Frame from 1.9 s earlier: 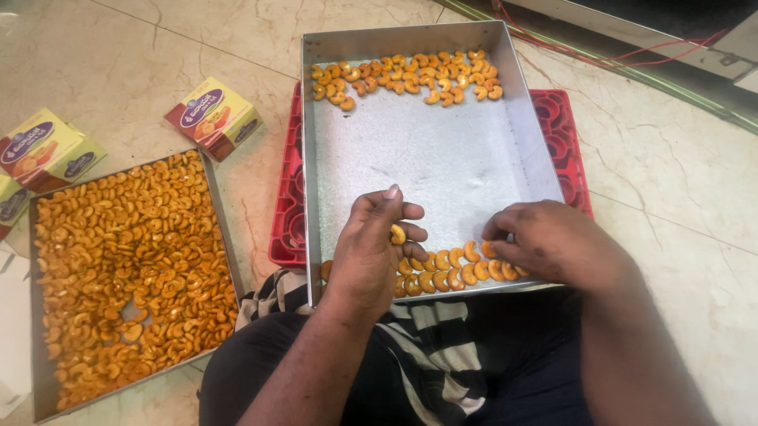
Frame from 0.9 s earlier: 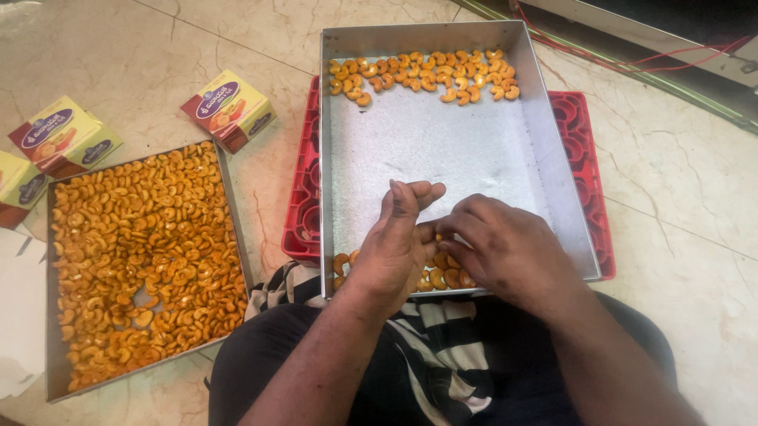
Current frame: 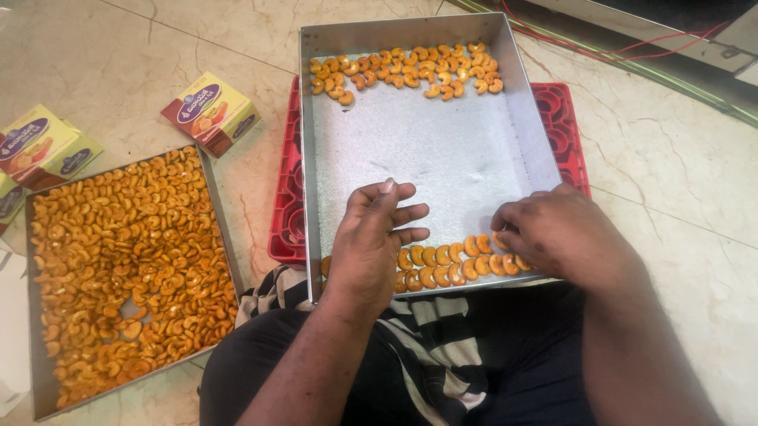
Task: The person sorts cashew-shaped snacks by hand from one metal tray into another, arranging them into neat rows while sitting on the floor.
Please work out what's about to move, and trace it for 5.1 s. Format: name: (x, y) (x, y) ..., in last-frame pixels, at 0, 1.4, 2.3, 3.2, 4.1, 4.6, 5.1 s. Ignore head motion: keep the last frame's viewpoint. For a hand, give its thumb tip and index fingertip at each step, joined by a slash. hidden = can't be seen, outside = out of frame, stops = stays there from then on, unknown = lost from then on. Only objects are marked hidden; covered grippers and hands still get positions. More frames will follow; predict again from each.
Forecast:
handful of cashew-shaped snacks: hidden hidden (158, 315) (141, 314) (423, 195) (413, 196) (434, 227)
cashew-shaped snack: hidden hidden hidden hidden hidden (450, 219) (514, 201)
left hand: (390, 186)/(395, 186) (145, 309)/(108, 330) (183, 300)/(163, 309) (159, 296)/(142, 304) (452, 170)/(441, 183) (430, 169)/(428, 178) (423, 166)/(423, 178)
right hand: (497, 239)/(497, 228) (485, 212)/(488, 190) (489, 205)/(493, 188) (499, 192)/(503, 177) (451, 242)/(461, 220) (449, 239)/(451, 192) (523, 216)/(528, 202)

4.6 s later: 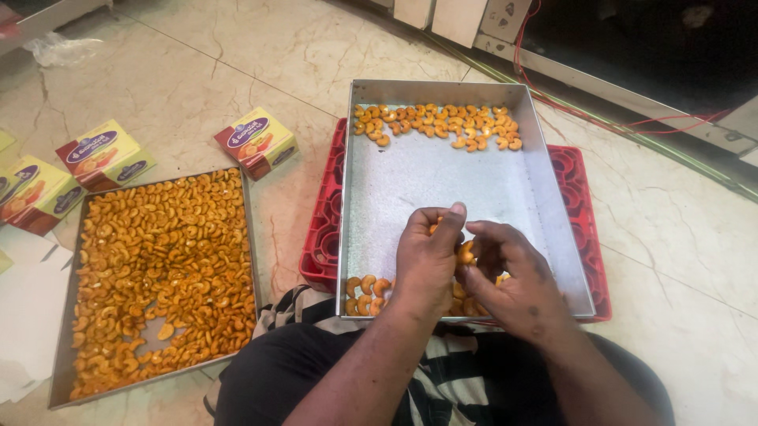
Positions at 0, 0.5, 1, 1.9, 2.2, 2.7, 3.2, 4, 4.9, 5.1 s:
handful of cashew-shaped snacks: (436, 228) (452, 257) (453, 251) (453, 254) (435, 227) (432, 225) (431, 225) (433, 227) (449, 242) (453, 246)
cashew-shaped snack: (467, 252) (525, 244) (524, 281) hidden hidden hidden (521, 281) stops
cashew-shaped snack: hidden hidden hidden (462, 264) (463, 274) (459, 269) (533, 256) (529, 277) stops
right hand: (465, 270)/(470, 229) (532, 257)/(538, 246) (526, 287)/(530, 276) (489, 274)/(494, 251) (465, 288)/(471, 261) (465, 282)/(465, 263) (541, 263)/(539, 255) (535, 279)/(531, 269) (449, 274)/(458, 250) (467, 272)/(473, 253)

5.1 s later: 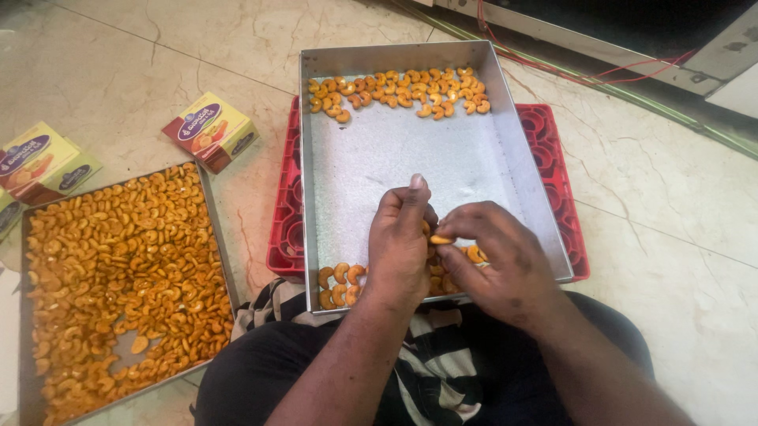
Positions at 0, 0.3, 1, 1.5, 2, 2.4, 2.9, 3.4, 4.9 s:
handful of cashew-shaped snacks: (425, 226) (432, 238) (429, 240) (429, 238) (372, 228) (326, 221) (268, 211) (270, 205) hidden
cashew-shaped snack: (441, 239) (530, 208) (525, 245) (522, 248) hidden hidden hidden hidden hidden
cashew-shaped snack: hidden hidden hidden hidden hidden (324, 214) (338, 255) (328, 261) hidden
left hand: (418, 180)/(424, 199) (428, 182)/(429, 201) (431, 185)/(429, 199) (428, 182)/(428, 198) (365, 174)/(402, 180) (291, 168)/(314, 190) (223, 172)/(244, 181) (227, 173)/(249, 179) (297, 171)/(303, 173)
right hand: (443, 254)/(447, 233) (533, 215)/(527, 196) (528, 232)/(521, 230) (526, 242)/(513, 239) (408, 227)/(399, 190) (334, 221)/(323, 200) (343, 253)/(345, 243) (333, 257)/(339, 243) (358, 211)/(355, 200)

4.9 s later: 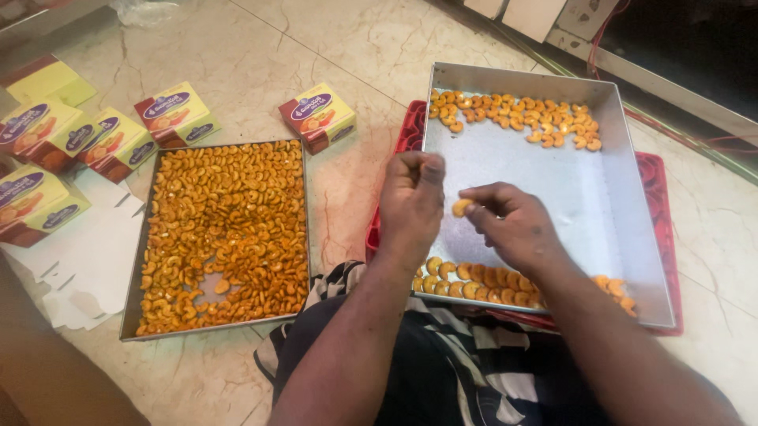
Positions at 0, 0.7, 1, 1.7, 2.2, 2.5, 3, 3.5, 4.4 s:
cashew-shaped snack: (462, 207) (436, 246) (435, 248) hidden hidden hidden hidden hidden hidden
left hand: (440, 159)/(435, 163) (402, 147)/(412, 160) (411, 150)/(428, 152) (488, 187)/(469, 198) (457, 161)/(450, 177) (454, 159)/(449, 176) (442, 156)/(442, 173) (460, 173)/(456, 183) (394, 153)/(411, 169)
right hand: (467, 210)/(463, 200) (443, 248)/(444, 240) (442, 249)/(442, 241) (483, 202)/(485, 193) (454, 253)/(458, 243) (454, 249)/(452, 231) (452, 249)/(449, 237) (463, 240)/(463, 205) (472, 245)/(469, 234)

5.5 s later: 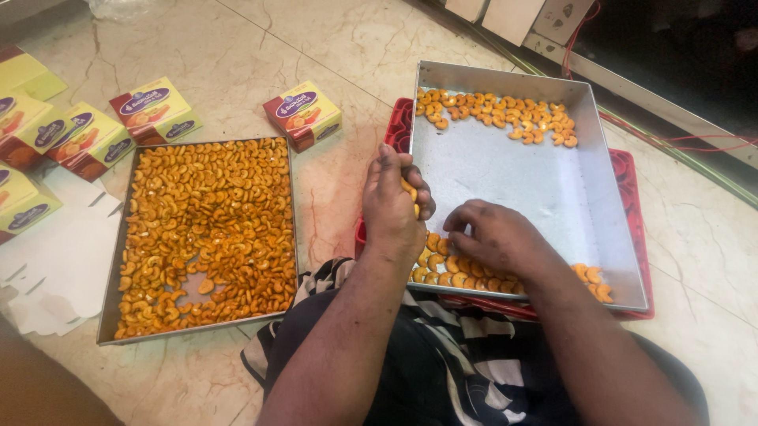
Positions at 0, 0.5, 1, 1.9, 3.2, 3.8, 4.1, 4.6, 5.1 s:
handful of cashew-shaped snacks: (410, 194) (432, 201) (433, 202) (436, 204) (436, 208) hidden hidden hidden (439, 201)
cashew-shaped snack: hidden (439, 220) (455, 211) hidden (456, 246) hidden hidden hidden hidden
cashew-shaped snack: hidden hidden hidden hidden hidden hidden hidden (445, 206) (477, 217)
left hand: (379, 147)/(403, 161) (394, 164)/(429, 175) (435, 166)/(439, 178) (435, 164)/(431, 175) (433, 163)/(434, 175) (426, 165)/(429, 171) (430, 166)/(429, 169) (431, 165)/(437, 177) (433, 163)/(435, 178)
right hand: (451, 237)/(452, 230) (439, 233)/(437, 210) (456, 221)/(464, 202) (463, 230)/(474, 225) (460, 242)/(464, 237) (444, 224)/(451, 191) (445, 222)/(452, 198) (446, 229)/(450, 218) (479, 220)/(485, 212)

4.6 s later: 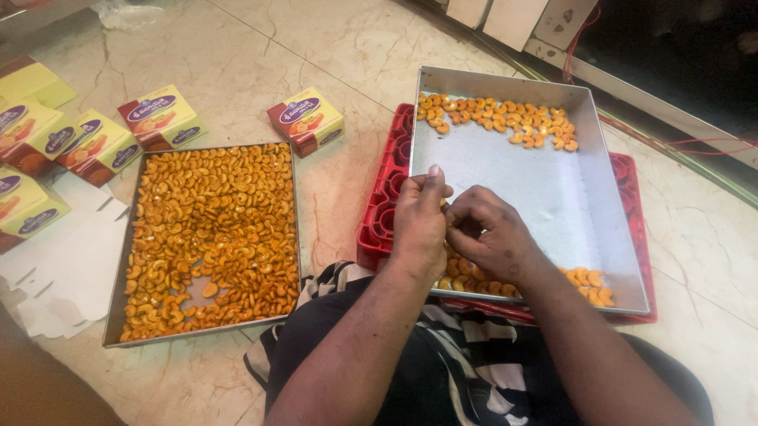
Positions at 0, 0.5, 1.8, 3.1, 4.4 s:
handful of cashew-shaped snacks: hidden (440, 204) hidden (447, 222) (461, 218)
cashew-shaped snack: (447, 208) (479, 220) hidden hidden hidden
left hand: (432, 169)/(438, 180) (434, 167)/(436, 181) (460, 181)/(455, 183) (430, 157)/(450, 177) (452, 170)/(463, 184)
right hand: (448, 232)/(451, 221) (481, 222)/(487, 214) (467, 228)/(467, 216) (486, 248)/(490, 242) (464, 257)/(466, 234)

